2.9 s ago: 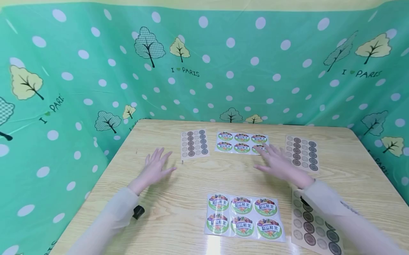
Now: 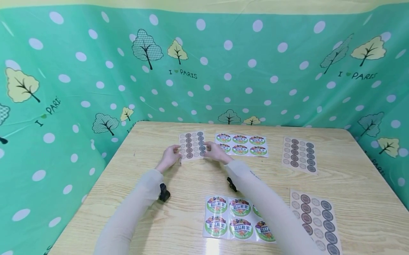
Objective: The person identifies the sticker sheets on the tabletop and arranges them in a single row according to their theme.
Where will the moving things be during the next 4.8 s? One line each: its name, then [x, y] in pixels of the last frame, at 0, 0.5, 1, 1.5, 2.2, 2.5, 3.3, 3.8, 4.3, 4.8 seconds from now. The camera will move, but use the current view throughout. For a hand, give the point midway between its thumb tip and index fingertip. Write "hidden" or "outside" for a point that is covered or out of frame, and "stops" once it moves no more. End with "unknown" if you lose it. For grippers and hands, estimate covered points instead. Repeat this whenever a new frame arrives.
kraft sheet of round stickers: [192, 145] [192, 145] [192, 146] [190, 147] [188, 148] [186, 149] [172, 154] [165, 159] [159, 163] [152, 167]
left hand: [178, 151] [179, 149] [174, 148] [176, 147] [171, 150] [168, 152] [153, 157] [145, 161] [138, 165] [133, 168]
right hand: [200, 150] [200, 151] [201, 148] [201, 148] [200, 149] [198, 151] [184, 159] [176, 165] [169, 170] [162, 173]

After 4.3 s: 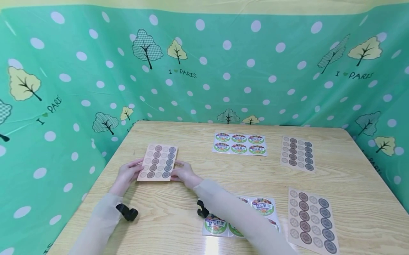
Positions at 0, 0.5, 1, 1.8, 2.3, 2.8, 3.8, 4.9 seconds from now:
kraft sheet of round stickers: [158, 162] [152, 165] [150, 166] [149, 167] stops
left hand: [138, 164] [133, 167] [130, 168] [129, 171] [129, 171] [129, 172] [139, 162] [174, 161]
right hand: [169, 168] [162, 172] [159, 172] [159, 174] [159, 174] [158, 175] [170, 174] [204, 171]

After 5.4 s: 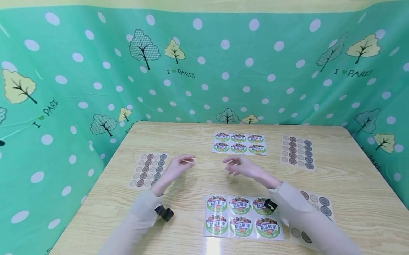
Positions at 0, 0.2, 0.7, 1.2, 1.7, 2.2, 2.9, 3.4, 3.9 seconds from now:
left hand: [191, 161] [199, 161] [215, 161] [230, 159] [246, 160] [258, 160] [274, 160] [283, 157] [283, 156]
right hand: [224, 166] [233, 164] [255, 162] [273, 164] [291, 164] [303, 160] [308, 154] [312, 149] [312, 146]

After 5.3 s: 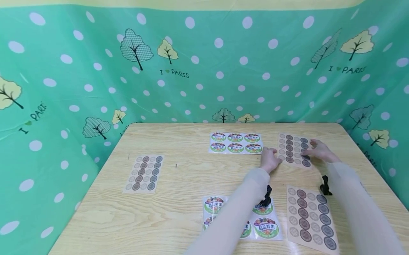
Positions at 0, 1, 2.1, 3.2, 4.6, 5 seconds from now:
kraft sheet of round stickers: [294, 150] [294, 150] [293, 149] [289, 145] [274, 148] [268, 150]
left hand: [279, 156] [280, 158] [280, 158] [274, 155] [259, 158] [253, 160]
right hand: [307, 147] [306, 147] [305, 148] [303, 145] [289, 148] [283, 151]

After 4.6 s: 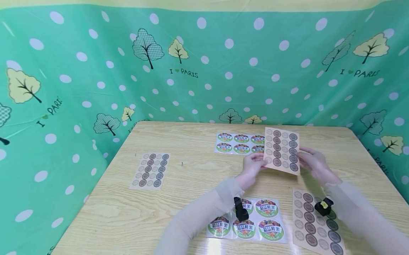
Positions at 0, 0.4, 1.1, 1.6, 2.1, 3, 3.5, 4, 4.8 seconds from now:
kraft sheet of round stickers: [282, 150] [276, 152] [266, 155] [256, 156] [246, 157] [229, 157] [220, 158] [212, 160] [197, 164]
left hand: [266, 160] [260, 162] [248, 165] [239, 166] [229, 168] [212, 170] [201, 170] [192, 171] [175, 175]
right hand: [297, 151] [291, 153] [281, 155] [273, 157] [263, 157] [245, 156] [235, 156] [227, 158] [211, 162]

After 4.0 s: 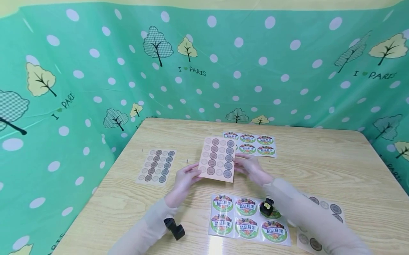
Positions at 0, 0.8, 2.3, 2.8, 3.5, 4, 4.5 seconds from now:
kraft sheet of round stickers: [218, 159] [202, 162] [188, 166] [187, 166] stops
left hand: [197, 169] [181, 172] [166, 175] stops
right hand: [232, 158] [216, 161] [201, 164] stops

